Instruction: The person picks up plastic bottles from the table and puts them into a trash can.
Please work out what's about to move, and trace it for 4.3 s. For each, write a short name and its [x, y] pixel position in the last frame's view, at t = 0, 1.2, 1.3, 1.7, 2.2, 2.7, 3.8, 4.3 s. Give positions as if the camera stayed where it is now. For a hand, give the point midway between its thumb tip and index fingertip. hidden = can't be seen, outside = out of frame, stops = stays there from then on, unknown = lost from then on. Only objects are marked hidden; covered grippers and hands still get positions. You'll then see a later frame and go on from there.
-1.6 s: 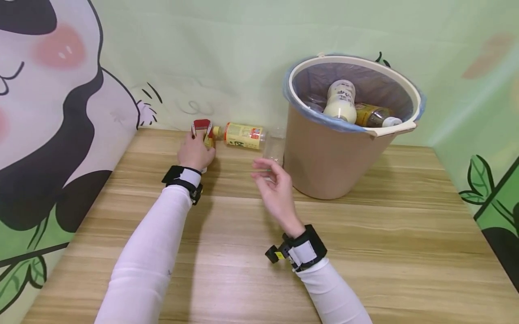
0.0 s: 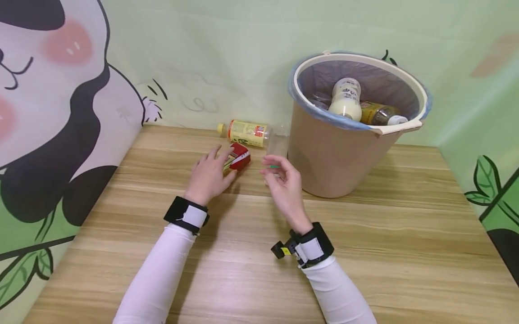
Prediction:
red and gold labeled bottle: [232, 161] [249, 154] [251, 153] [260, 157] [265, 164] [273, 166] [272, 166] [279, 126]
left hand: [234, 160] [249, 152] [251, 150] [261, 149] [259, 149] [258, 151] [242, 148] [248, 141]
right hand: [261, 166] [270, 163] [272, 162] [278, 159] [279, 152] [275, 152] [273, 152] [281, 117]

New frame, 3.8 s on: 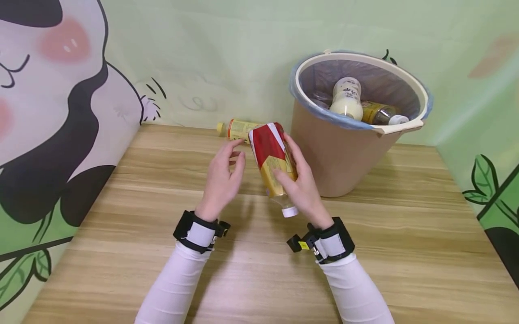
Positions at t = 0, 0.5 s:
red and gold labeled bottle: [274, 166] [282, 125]
right hand: [275, 152] [283, 116]

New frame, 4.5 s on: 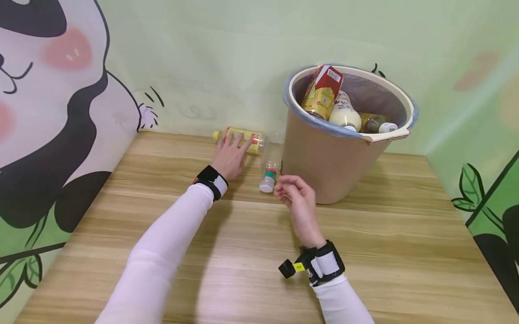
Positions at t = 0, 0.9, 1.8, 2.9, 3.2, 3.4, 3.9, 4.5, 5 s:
yellow labeled bottle with yellow cap: [242, 140] [242, 141] [240, 163] [240, 164] [237, 161] [236, 161] [250, 168] [270, 173] [274, 175]
left hand: [245, 149] [249, 146] [238, 163] [241, 163] [237, 159] [238, 157] [247, 159] [261, 164] [260, 163]
right hand: [277, 180] [278, 178] [280, 176] [281, 177] [280, 177] [279, 177] [277, 171] [283, 163] [282, 162]

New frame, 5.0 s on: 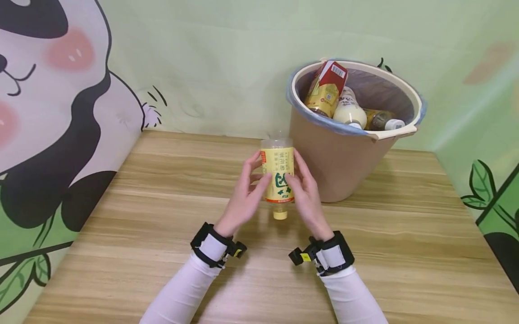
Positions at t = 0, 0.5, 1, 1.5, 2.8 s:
yellow labeled bottle with yellow cap: [277, 174] [274, 176] [274, 176] [278, 171] [365, 51]
left hand: [262, 162] [255, 162] [250, 159] [246, 157] [263, 149]
right hand: [285, 161] [278, 165] [278, 166] [280, 161] [357, 51]

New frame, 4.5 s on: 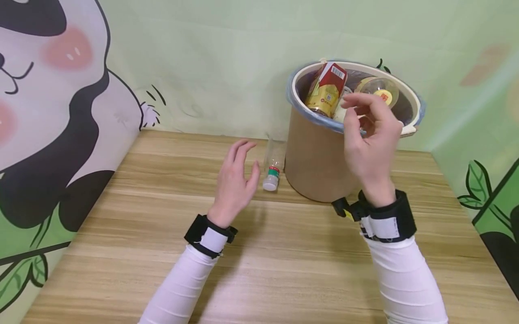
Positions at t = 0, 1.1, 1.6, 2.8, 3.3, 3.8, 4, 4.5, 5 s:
clear bottle with white label and green neck band: [275, 160] [275, 160] [276, 159] [257, 170] [265, 168] [265, 170] [264, 169] [258, 163] [258, 166]
left hand: [254, 153] [262, 155] [277, 154] [249, 180] [265, 166] [262, 169] [262, 168] [256, 157] [253, 153]
right hand: [338, 109] [291, 172] stops

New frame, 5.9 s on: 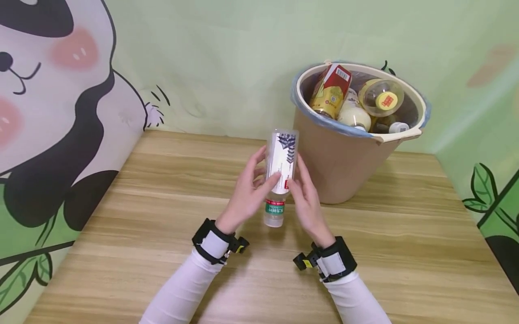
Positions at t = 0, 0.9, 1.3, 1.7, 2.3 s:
clear bottle with white label and green neck band: [280, 174] [282, 179] [280, 176] [283, 147] [348, 59]
left hand: [269, 161] [262, 159] [256, 156] [257, 158] [259, 161]
right hand: [288, 165] [285, 168] [285, 163] [289, 138] [344, 55]

